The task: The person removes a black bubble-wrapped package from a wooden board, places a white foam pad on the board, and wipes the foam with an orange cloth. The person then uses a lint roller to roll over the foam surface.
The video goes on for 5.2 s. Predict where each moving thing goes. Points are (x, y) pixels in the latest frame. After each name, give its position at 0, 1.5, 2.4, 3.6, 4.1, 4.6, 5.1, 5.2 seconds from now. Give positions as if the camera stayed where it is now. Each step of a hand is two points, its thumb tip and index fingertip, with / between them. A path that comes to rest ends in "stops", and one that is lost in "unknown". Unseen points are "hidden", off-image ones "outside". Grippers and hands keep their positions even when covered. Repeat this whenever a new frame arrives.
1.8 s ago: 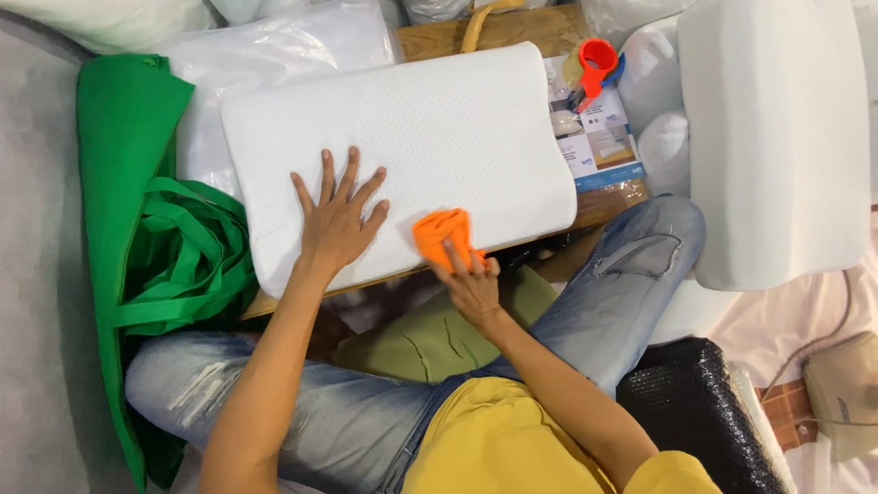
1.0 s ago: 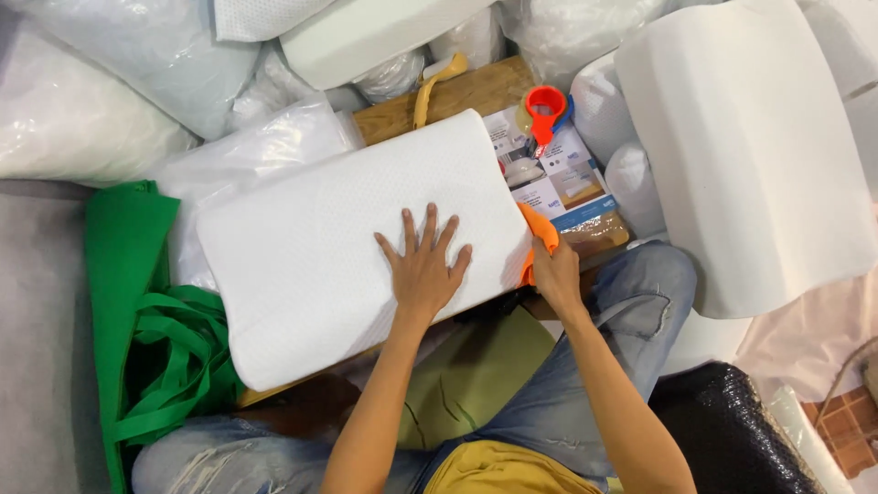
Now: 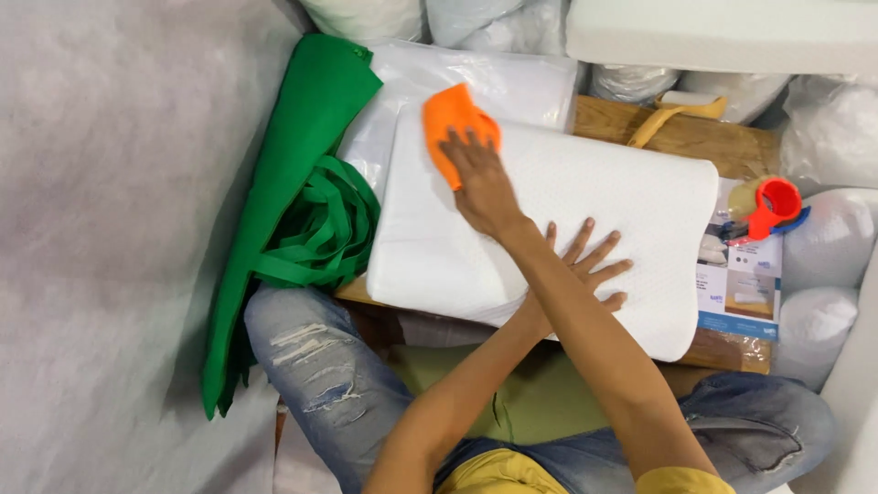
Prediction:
white foam pad: (542, 233) (536, 231) (605, 110) (548, 224) stops
orange cloth: (458, 130) (664, 293) (807, 301) (706, 253) (532, 265) (710, 318) (641, 369) (625, 367)
left hand: (618, 298)/(629, 266) (411, 271)/(373, 259) (392, 184)/(368, 137) (498, 239)/(506, 218) (504, 253)/(503, 224) (505, 251)/(508, 220) (624, 390)/(626, 384) (619, 393)/(626, 384)
right hand: (469, 186)/(442, 143) (698, 257)/(699, 261) (808, 257)/(843, 245) (724, 273)/(747, 253) (524, 307)/(511, 271) (702, 363)/(698, 331) (666, 367)/(669, 348) (656, 360)/(655, 346)

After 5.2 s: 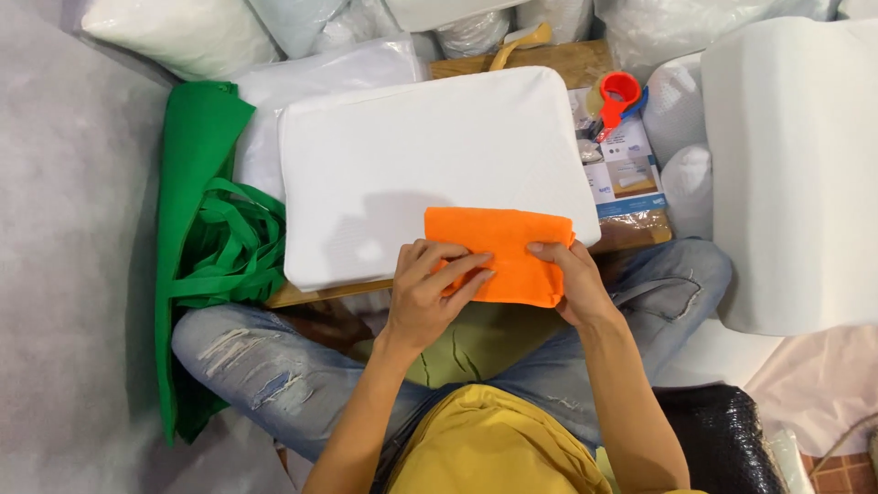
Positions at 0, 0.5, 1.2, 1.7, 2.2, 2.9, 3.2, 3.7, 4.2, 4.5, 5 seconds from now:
orange cloth: (498, 254) (484, 256) (518, 245) (533, 239) (527, 235) (497, 246) (489, 245) (479, 249) (474, 264) (488, 363) (448, 317)
left hand: (488, 270)/(488, 260) (488, 268)/(486, 269) (432, 293)/(435, 291) (405, 297)/(415, 298) (384, 285)/(377, 299) (437, 282)/(435, 279) (433, 304)/(439, 286) (460, 273)/(460, 272) (409, 282)/(403, 252) (462, 336)/(473, 328) (446, 305)/(447, 309)
right hand: (526, 242)/(531, 234) (506, 242)/(499, 250) (544, 233)/(545, 230) (562, 232)/(562, 223) (552, 230)/(552, 216) (516, 237)/(510, 224) (505, 240)/(501, 228) (500, 239)/(493, 226) (497, 254)/(492, 242) (580, 282)/(494, 317) (453, 307)/(412, 283)

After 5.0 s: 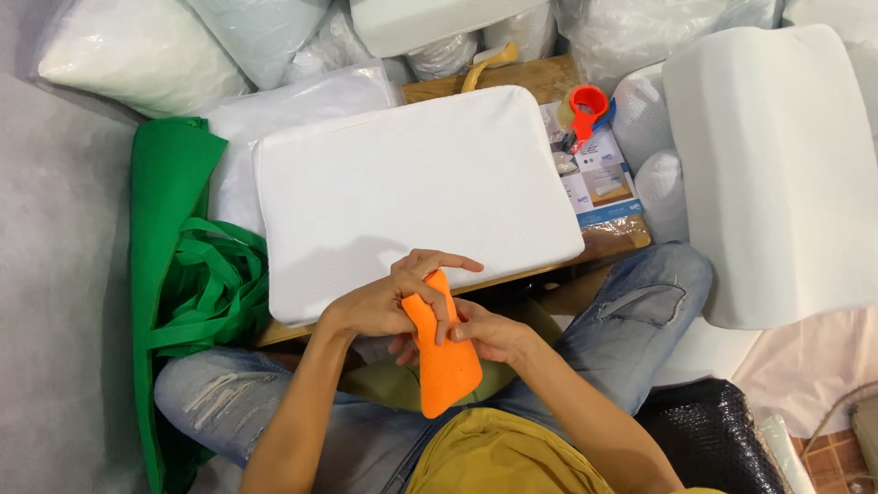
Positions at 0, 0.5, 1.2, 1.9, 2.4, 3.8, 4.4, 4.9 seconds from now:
orange cloth: (443, 346) (449, 236) (594, 184) (604, 174) (429, 181) (514, 58) (242, 165) (408, 166)
left hand: (440, 333)/(441, 338) (385, 226)/(384, 186) (388, 221)/(377, 196) (385, 216)/(376, 198) (373, 209)/(352, 183) (286, 220)/(274, 216) (275, 243)/(279, 227) (272, 264)/(285, 265)
right hand: (448, 336)/(403, 312) (424, 212)/(440, 201) (586, 153)/(604, 149) (601, 144)/(621, 149) (430, 165)/(442, 145) (531, 73)/(532, 47) (259, 153)/(249, 128) (407, 186)/(382, 161)

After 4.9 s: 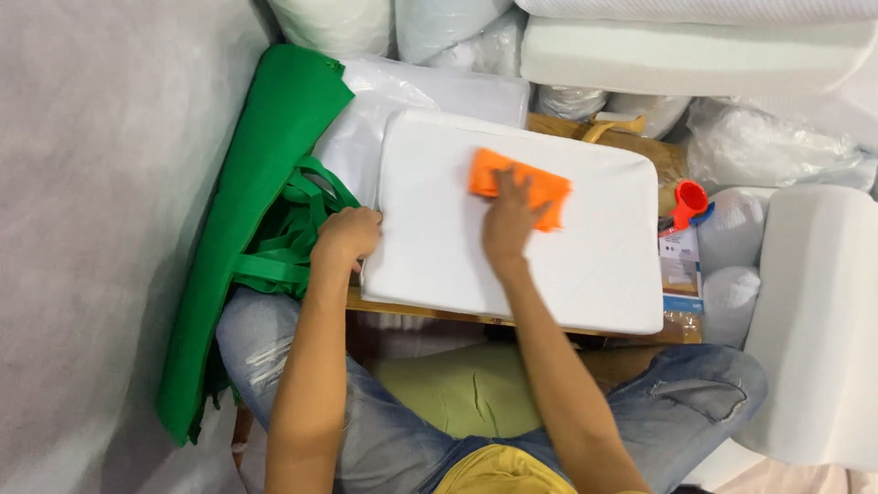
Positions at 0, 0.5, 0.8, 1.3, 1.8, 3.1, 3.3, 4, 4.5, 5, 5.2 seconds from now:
orange cloth: (520, 187) (599, 196) (443, 270) (532, 260) (429, 327) (697, 355) (778, 228) (469, 135) (387, 185) (444, 315) (589, 273)
left hand: (372, 230)/(376, 234) (375, 260)/(360, 238) (369, 264)/(367, 241) (376, 276)/(364, 251) (461, 227)/(451, 203) (592, 277)/(580, 239) (542, 262)/(527, 220) (452, 254)/(397, 205) (406, 314)/(344, 221) (392, 298)/(353, 226) (411, 280)/(366, 229)
right hand: (511, 205)/(497, 173) (601, 232)/(605, 200) (446, 299)/(420, 274) (516, 284)/(505, 254) (466, 333)/(447, 317) (723, 352)/(721, 324) (766, 235)/(788, 221) (455, 164)/(457, 125) (402, 232)/(373, 205) (472, 295)/(447, 282) (604, 269)/(610, 244)

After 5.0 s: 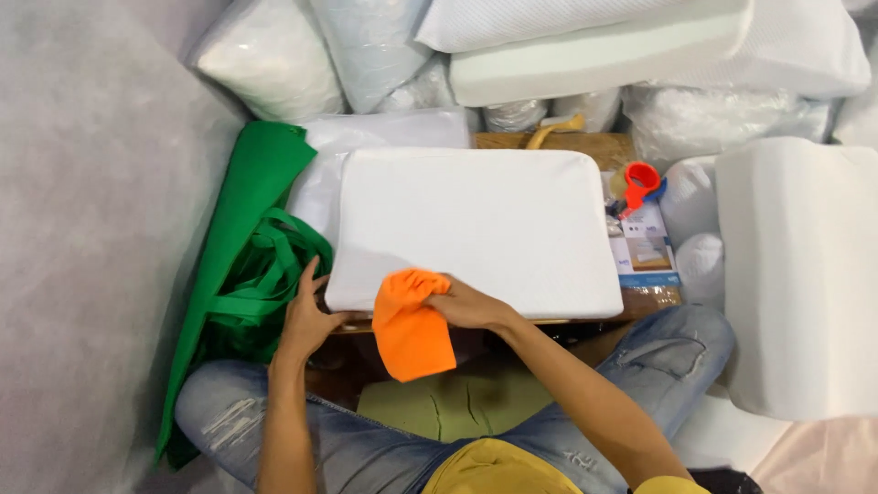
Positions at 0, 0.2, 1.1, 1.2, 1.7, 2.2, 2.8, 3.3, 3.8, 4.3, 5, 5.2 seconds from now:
orange cloth: (412, 322) (536, 261) (641, 278) stops
lint roller with tan handle: (554, 129) (554, 129) (554, 129) (554, 129) (554, 129) (556, 128) (556, 135) (572, 197) (604, 180) (400, 180) (637, 178) (607, 196)
left hand: (354, 312)/(313, 255) (365, 292)/(325, 256) (376, 246)/(364, 234) (376, 246)/(363, 233) (390, 238)/(371, 223) (379, 240)/(367, 220) (381, 241)/(371, 222) (381, 234)/(364, 222) (378, 239)/(336, 214) (378, 241)/(339, 219) (380, 244)/(337, 228) (375, 265)/(340, 229)
right hand: (432, 300)/(409, 292) (542, 254)/(551, 232) (654, 254)/(659, 242) (656, 258)/(659, 238) (608, 188)/(604, 180) (512, 153)/(515, 149) (586, 123)/(587, 119) (609, 218)/(610, 188) (627, 178)/(625, 162) (411, 177)/(404, 161) (640, 176)/(645, 159) (616, 193)/(613, 174)

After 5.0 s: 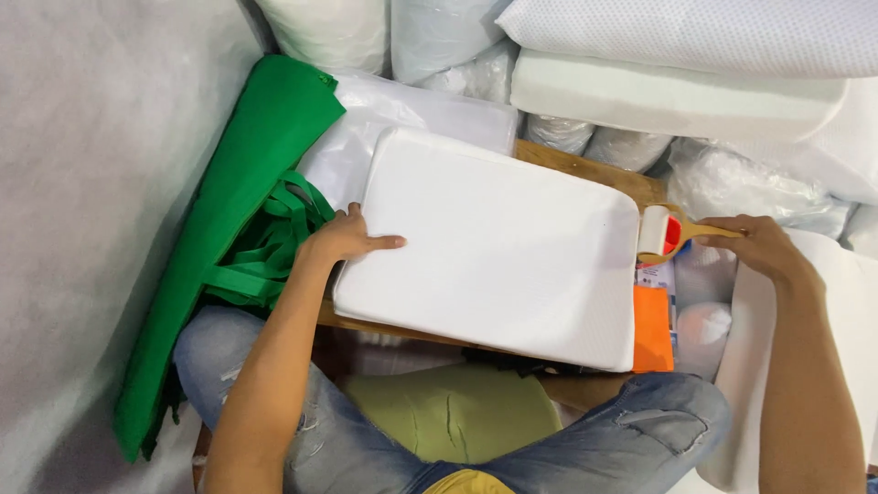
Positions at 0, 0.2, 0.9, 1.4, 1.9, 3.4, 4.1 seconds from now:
lint roller with tan handle: (675, 233) (639, 243) (483, 206) (673, 284) (601, 210) (612, 249) (562, 220)
left hand: (405, 241)/(353, 207) (398, 266)/(357, 209) (386, 274)/(361, 216) (381, 275)/(367, 227) (383, 277)/(358, 221) (390, 279)/(363, 222) (382, 270)/(362, 224)
right hand: (694, 239)/(698, 221) (662, 249)/(661, 226) (511, 214)/(503, 193) (705, 297)/(698, 278) (624, 220)/(629, 202) (636, 259)/(636, 239) (590, 225)/(584, 208)

